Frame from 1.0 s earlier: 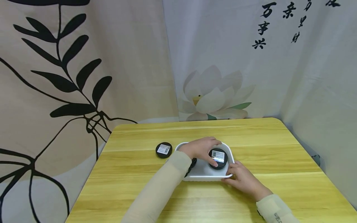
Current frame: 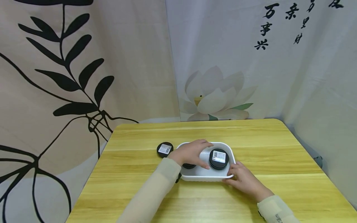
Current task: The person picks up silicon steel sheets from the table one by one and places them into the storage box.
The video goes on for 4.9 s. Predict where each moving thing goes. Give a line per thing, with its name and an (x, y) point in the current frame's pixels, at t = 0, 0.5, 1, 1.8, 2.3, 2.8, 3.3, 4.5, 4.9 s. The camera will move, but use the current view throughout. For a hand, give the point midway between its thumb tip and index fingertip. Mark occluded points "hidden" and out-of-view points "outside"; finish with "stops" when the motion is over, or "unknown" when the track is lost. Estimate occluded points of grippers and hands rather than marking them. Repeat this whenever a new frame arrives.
left hand: (208, 156) (204, 156) (199, 155) (191, 155) (186, 155) (180, 155) (179, 155) (172, 153) (170, 150)

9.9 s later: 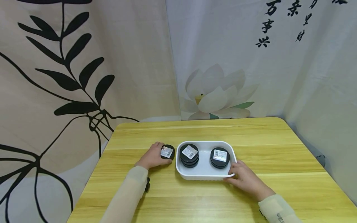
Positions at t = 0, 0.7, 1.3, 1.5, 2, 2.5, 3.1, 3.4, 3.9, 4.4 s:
black round silicon steel sheet with white label: (167, 152) (168, 149) (168, 148) (168, 148) (170, 146) (174, 145) (182, 145) (185, 146) (190, 146) (195, 147)
left hand: (165, 152) (166, 150) (167, 148) (167, 148) (168, 146) (172, 145) (180, 145) (183, 146) (189, 147) (193, 148)

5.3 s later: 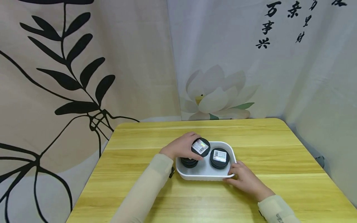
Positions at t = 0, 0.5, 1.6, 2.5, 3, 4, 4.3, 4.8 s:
black round silicon steel sheet with white label: (200, 147) (204, 147) (211, 149) (217, 151) (221, 151) (222, 153) stops
left hand: (199, 148) (202, 148) (209, 151) (215, 152) (218, 152) (220, 154) stops

